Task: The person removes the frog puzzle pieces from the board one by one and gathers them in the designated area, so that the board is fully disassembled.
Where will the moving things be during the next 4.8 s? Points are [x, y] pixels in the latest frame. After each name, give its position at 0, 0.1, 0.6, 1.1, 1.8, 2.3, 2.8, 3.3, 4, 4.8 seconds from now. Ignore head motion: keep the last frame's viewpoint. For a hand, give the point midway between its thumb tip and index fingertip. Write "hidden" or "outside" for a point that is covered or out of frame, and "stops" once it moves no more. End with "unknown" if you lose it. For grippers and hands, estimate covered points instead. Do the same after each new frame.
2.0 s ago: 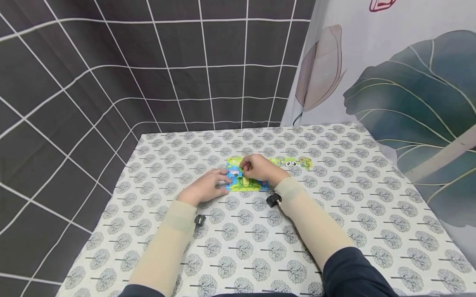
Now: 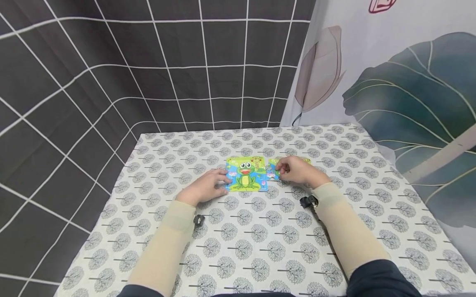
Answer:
right hand: [282, 175] [283, 175] [285, 175] [285, 176] [284, 176] [279, 172] [263, 172] [253, 173] stops

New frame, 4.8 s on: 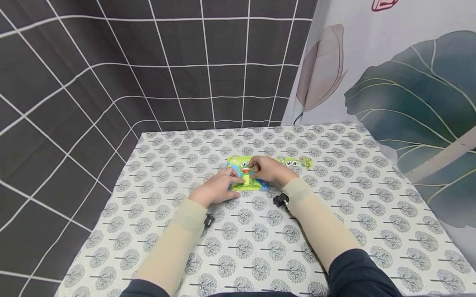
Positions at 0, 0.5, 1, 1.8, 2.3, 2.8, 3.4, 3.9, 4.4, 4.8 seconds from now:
frog mouth puzzle piece: [246, 173] [246, 173] [247, 172] [250, 173] [262, 173] [276, 172] [289, 174] [291, 175] stops
right hand: [253, 173] [254, 168] [254, 169] [257, 169] [269, 169] [283, 171] [297, 173] [300, 175] stops

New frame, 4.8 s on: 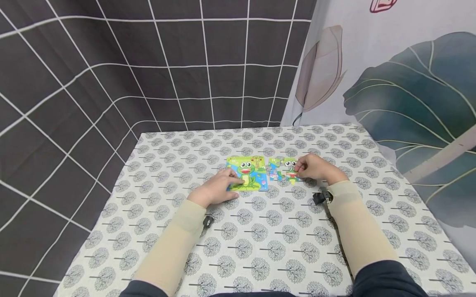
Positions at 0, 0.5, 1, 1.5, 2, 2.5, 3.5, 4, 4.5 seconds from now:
left hand: [245, 189] [243, 188] [245, 186] [254, 187] stops
right hand: [301, 174] [301, 173] [287, 171] [270, 173] [263, 172] [263, 174] [263, 169] stops

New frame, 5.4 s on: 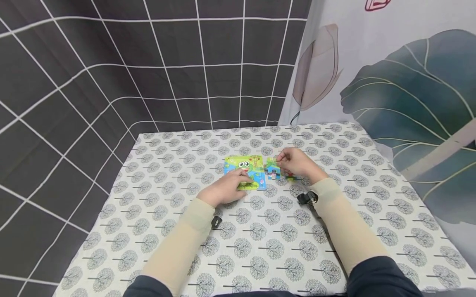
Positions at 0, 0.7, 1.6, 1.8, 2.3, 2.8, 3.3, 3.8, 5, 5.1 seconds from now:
blue and green puzzle piece: [274, 169] [292, 170] [306, 176] stops
left hand: [253, 187] [238, 183] [235, 184] [235, 183] [235, 183] [235, 183] [232, 182] stops
right hand: [282, 164] [301, 164] [314, 172] [314, 172] [314, 172] [313, 172] [299, 163] [272, 168] [242, 180] [240, 181]

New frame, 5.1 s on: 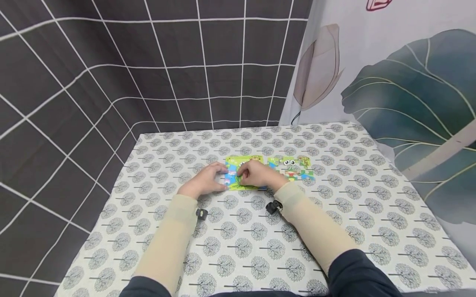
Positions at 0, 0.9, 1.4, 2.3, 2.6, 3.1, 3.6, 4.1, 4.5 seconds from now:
blue corner puzzle piece with green edge: [232, 183] [232, 183] [233, 182] [233, 180] [233, 179] [238, 178] [251, 179] [264, 181] [275, 185]
right hand: [241, 181] [239, 184] [240, 182] [241, 180] [243, 179] [247, 177] [259, 177] [272, 180] [280, 183]

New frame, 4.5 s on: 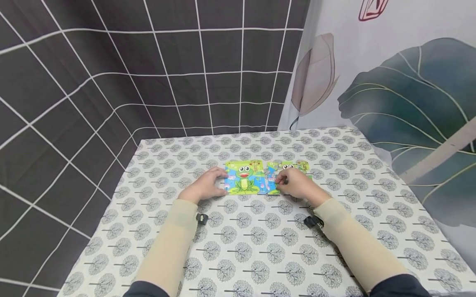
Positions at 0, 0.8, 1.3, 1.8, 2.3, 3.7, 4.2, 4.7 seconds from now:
right hand: [280, 187] [283, 192] [283, 193] [284, 193] [280, 191] [250, 187] stops

